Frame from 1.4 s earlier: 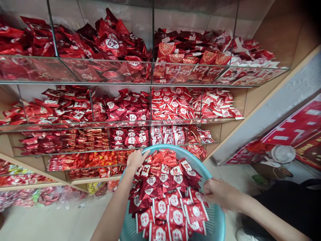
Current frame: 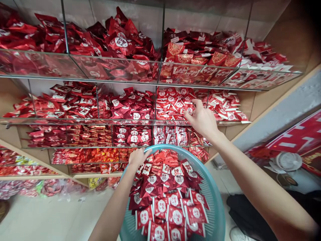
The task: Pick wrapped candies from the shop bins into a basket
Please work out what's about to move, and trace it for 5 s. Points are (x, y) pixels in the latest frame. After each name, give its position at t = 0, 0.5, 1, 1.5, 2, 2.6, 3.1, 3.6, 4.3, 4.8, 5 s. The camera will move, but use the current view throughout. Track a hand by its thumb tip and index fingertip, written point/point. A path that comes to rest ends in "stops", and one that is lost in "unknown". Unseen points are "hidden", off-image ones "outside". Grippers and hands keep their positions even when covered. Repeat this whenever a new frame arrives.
teal plastic basket: (172, 199) (173, 199) (172, 200) (171, 190) (170, 187) (170, 183) (171, 187) (172, 196) (171, 199) (172, 200) (172, 198)
red candy packet with white edges: (191, 110) (181, 189) (182, 198) stops
red candy packet with white edges: hidden hidden hidden hidden hidden hidden (191, 119) (173, 162) (168, 196) (167, 198) (167, 198)
right hand: (186, 113)/(192, 103) (185, 196)/(175, 176) (188, 204)/(178, 184) (189, 183)/(182, 168) (200, 120)/(200, 115) (199, 107)/(198, 111) (200, 113)/(198, 119) (174, 155)/(174, 158) (171, 196)/(171, 194) (168, 195)/(166, 195) (168, 191)/(166, 191)

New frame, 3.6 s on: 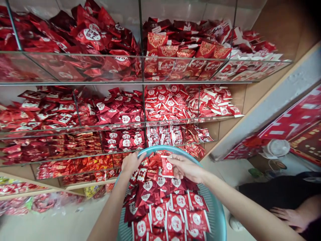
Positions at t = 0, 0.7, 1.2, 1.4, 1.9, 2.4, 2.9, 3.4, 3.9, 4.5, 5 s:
teal plastic basket: (171, 201) (170, 205) (171, 206) (171, 204) (169, 193) (168, 188) (169, 189) (170, 190) (172, 205) (171, 206) (170, 199)
red candy packet with white edges: (168, 167) (166, 204) stops
red candy packet with white edges: hidden hidden hidden hidden hidden hidden hidden (167, 109) (176, 132) (185, 229) (179, 204)
right hand: (168, 159)/(169, 161) (168, 204)/(169, 202) (166, 202)/(164, 203) (165, 199)/(163, 199) (182, 109)/(180, 110) (176, 107)/(168, 99) (174, 108)/(164, 103) (172, 112)/(163, 106) (180, 139)/(174, 127) outside/(180, 219) (185, 219)/(177, 196)

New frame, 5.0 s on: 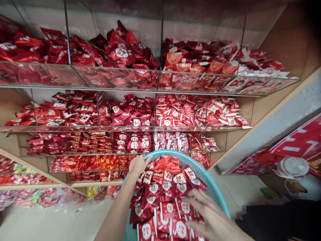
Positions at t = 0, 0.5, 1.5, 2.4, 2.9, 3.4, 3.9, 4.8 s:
teal plastic basket: (175, 204) (175, 194) (176, 203) (177, 213) (178, 214) (176, 200) (176, 196) (178, 209)
red candy packet with white edges: hidden hidden (186, 125) (173, 217) (174, 230) (170, 209) stops
red candy packet with white edges: hidden hidden hidden hidden hidden hidden (168, 121) (177, 126)
right hand: (190, 223)/(182, 200) (179, 120)/(176, 113) (182, 130)/(185, 114) (175, 209)/(178, 213) (178, 220)/(179, 222) (186, 158)/(185, 157) (166, 124)/(165, 118) (180, 127)/(180, 125)

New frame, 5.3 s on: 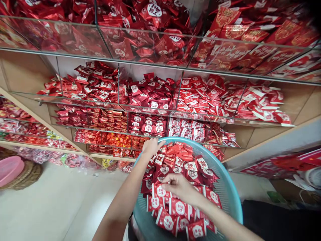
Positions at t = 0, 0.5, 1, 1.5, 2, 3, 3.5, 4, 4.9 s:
teal plastic basket: (187, 193) (186, 193) (184, 185) (184, 177) (184, 177) (185, 191) stops
red candy packet with white edges: (160, 191) (163, 199) hidden hidden hidden hidden hidden hidden hidden
red candy packet with white edges: hidden hidden hidden hidden hidden (187, 162) (178, 168) (178, 175) (179, 189)
right hand: (162, 186)/(163, 188) (158, 191)/(157, 191) (219, 118)/(215, 118) (218, 92)/(214, 88) (205, 97)/(211, 89) (192, 153)/(191, 155) (178, 174)/(177, 169) (179, 173)/(181, 175) (172, 180)/(168, 178)

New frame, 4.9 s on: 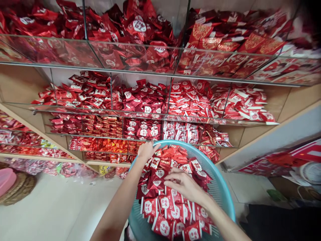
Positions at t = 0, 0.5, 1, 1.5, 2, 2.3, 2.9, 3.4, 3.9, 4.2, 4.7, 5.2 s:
teal plastic basket: (181, 195) (179, 184) (178, 179) (176, 175) (181, 195) (181, 199) (179, 195) (180, 188) (180, 185) (179, 186) (179, 197) (179, 195)
red candy packet with white edges: hidden hidden hidden (200, 102) (178, 159) (168, 206) (166, 203) stops
red candy packet with white edges: hidden hidden hidden hidden hidden hidden hidden hidden (198, 105) (196, 104) (179, 177) (189, 192)
right hand: (167, 183)/(163, 182) (208, 110)/(206, 111) (204, 106)/(203, 107) (212, 99)/(212, 103) (183, 149)/(182, 151) (164, 193)/(165, 194) (155, 217)/(150, 211) (195, 110)/(194, 109) (199, 108)/(198, 111) (206, 102)/(206, 105) (190, 171)/(192, 175) (195, 182)/(198, 185)

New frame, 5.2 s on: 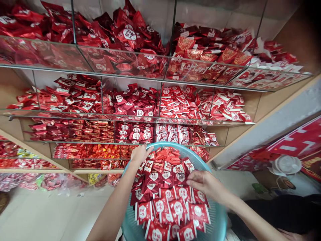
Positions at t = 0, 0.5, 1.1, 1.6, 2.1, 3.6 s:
teal plastic basket: (173, 197) (172, 186) (174, 182) (171, 177) (172, 177) (173, 201)
red candy packet with white edges: hidden hidden hidden (190, 112) (193, 112) (167, 181)
right hand: (187, 182)/(190, 185) (196, 114)/(195, 114) (198, 117)/(198, 118) (188, 113)/(189, 115) (194, 105)/(195, 108) (170, 175)/(165, 169)

